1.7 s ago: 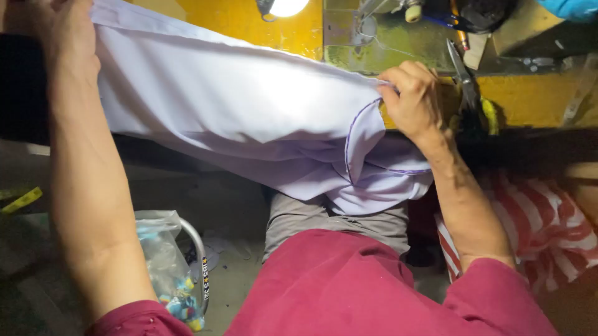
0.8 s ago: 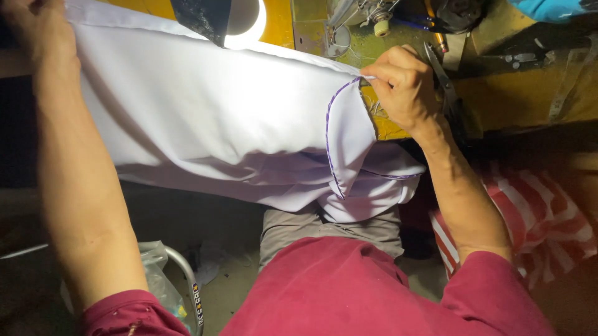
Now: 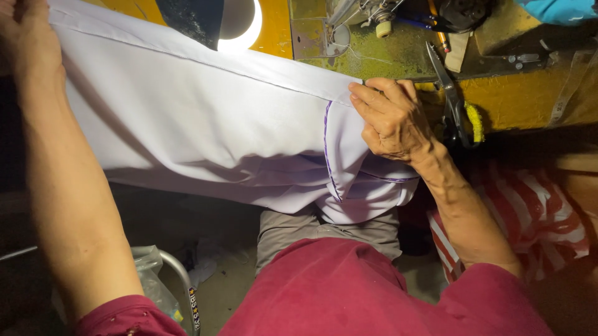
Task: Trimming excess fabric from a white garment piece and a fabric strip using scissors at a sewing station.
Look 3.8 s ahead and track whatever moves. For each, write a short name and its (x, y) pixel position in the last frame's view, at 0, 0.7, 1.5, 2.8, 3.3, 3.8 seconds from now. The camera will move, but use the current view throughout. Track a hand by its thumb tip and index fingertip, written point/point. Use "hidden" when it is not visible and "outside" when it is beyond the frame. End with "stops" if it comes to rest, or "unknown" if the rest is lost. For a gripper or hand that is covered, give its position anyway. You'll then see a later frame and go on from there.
white garment with purple trim: (234, 117) (240, 119) (231, 123) (218, 123) (214, 119) (214, 116)
left hand: outside outside outside (325, 97)/(339, 76) stops
right hand: (368, 119)/(353, 98) (362, 103)/(345, 81) (360, 93)/(341, 77) (341, 46)/(341, 33) (347, 33)/(349, 41) (363, 74)/(351, 67)

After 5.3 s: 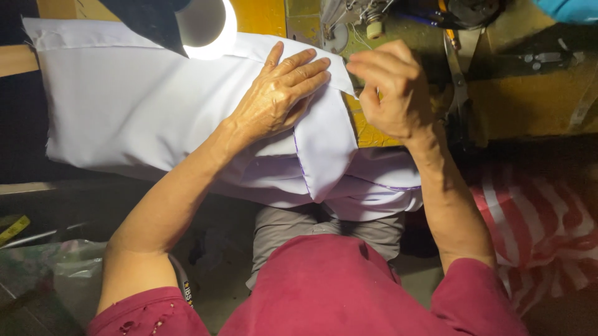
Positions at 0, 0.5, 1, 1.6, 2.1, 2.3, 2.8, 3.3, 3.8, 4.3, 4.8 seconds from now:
left hand: (311, 93)/(327, 74) (307, 80)/(325, 60) (305, 67)/(322, 50) (305, 69)/(322, 55) (304, 66)/(321, 50) (304, 67)/(321, 51) (302, 76)/(321, 57) (302, 75)/(319, 56) (301, 78)/(318, 57) (300, 80)/(319, 60) (301, 81)/(319, 62)
right hand: (367, 76)/(346, 66) (350, 73)/(329, 61) (350, 76)/(326, 54) (342, 28)/(352, 46) (451, 55)/(453, 59) (544, 62)/(578, 40) (534, 73)/(549, 58) (528, 73)/(545, 60) (312, 105)/(322, 69) (316, 106)/(325, 68) (323, 100)/(323, 79)

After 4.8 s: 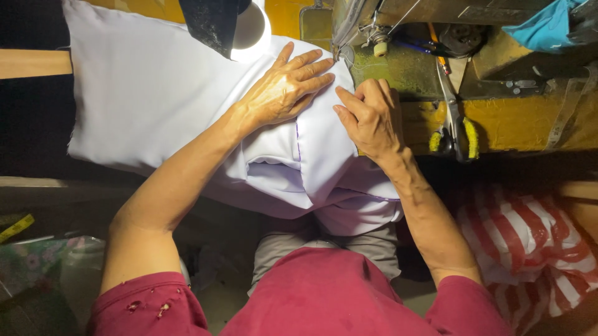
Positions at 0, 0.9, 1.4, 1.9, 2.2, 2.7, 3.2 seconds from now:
left hand: (316, 93)/(332, 77) (317, 91)/(333, 75) (315, 88)/(330, 71) (315, 85)/(332, 70) (317, 91)/(335, 76) (314, 92)/(334, 78) (308, 81)/(331, 74)
right hand: (335, 109)/(336, 90) (350, 91)/(342, 76) (340, 99)/(337, 84) (342, 103)/(340, 85) (344, 106)/(343, 89) (346, 108)/(341, 94) (340, 104)/(337, 88)

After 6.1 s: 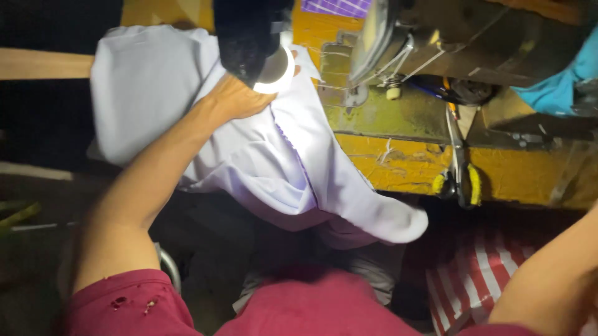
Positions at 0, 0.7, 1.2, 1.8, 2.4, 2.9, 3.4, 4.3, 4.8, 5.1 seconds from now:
white garment with purple trim: (243, 140) (203, 159) (205, 162) stops
scissors with yellow-wrapped handles: hidden (460, 167) (334, 215) (308, 183) (306, 190) (308, 193) (298, 195) (322, 194) (329, 183) (334, 184)
left hand: (269, 85)/(281, 78) (269, 125)/(273, 120) (271, 133)/(274, 115) (274, 135)/(273, 113) (277, 148)/(276, 126) (276, 151)/(277, 129) (276, 153)/(278, 133) (280, 164)/(282, 144) stops

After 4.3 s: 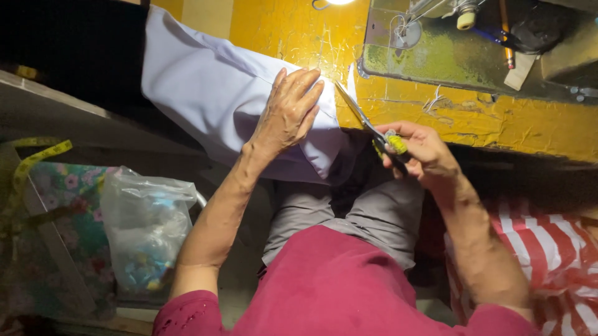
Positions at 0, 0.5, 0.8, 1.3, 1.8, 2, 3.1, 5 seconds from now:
white garment with purple trim: (241, 101) (241, 101) (240, 101) (243, 108) (261, 131) (262, 141) (430, 159) (378, 269)
scissors with yellow-wrapped handles: (374, 131) (384, 118) (388, 120) (499, 90) (504, 98) stops
left hand: (321, 107)/(325, 85) (317, 108)/(330, 89) (316, 108)/(328, 88) (325, 98)/(322, 80) (325, 99)/(324, 100) (322, 97)/(317, 98) (269, 133)/(269, 137) (195, 184)/(185, 189)
right hand: (389, 144)/(378, 132) (401, 127)/(384, 114) (411, 132)/(392, 115) (504, 118)/(502, 102) (373, 130)/(372, 121) (342, 118)/(347, 91) outside (557, 327)/(523, 307)

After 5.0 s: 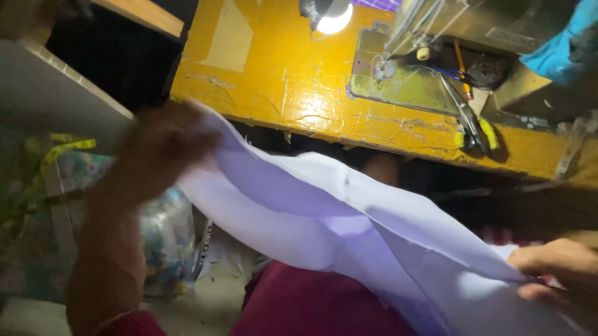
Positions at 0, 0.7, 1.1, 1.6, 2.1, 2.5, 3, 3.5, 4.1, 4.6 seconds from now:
white garment with purple trim: (360, 229) (324, 248) (325, 264) (314, 262) (300, 248) (289, 237) (314, 239) (329, 253) (299, 249) (321, 258)
white fabric strip: hidden hidden hidden hidden hidden (270, 179) (270, 179) (265, 177) (202, 165) (224, 186)
left hand: (213, 140)/(204, 144) (277, 274)/(279, 272) (261, 278)/(266, 288) (247, 264)/(244, 288) (250, 275)/(247, 279) (239, 261)/(232, 270) (238, 312)/(229, 311) (269, 300)/(266, 288) (252, 274)/(255, 291) (258, 281)/(261, 296)
right hand: (522, 293)/(497, 289) (307, 205)/(307, 194) (291, 245)/(295, 244) (283, 224)/(294, 233) (287, 219)/(295, 217) (293, 210)/(294, 214) (291, 209)/(293, 197) (290, 210)/(293, 203) (250, 178)/(247, 171) (268, 170)/(258, 150)

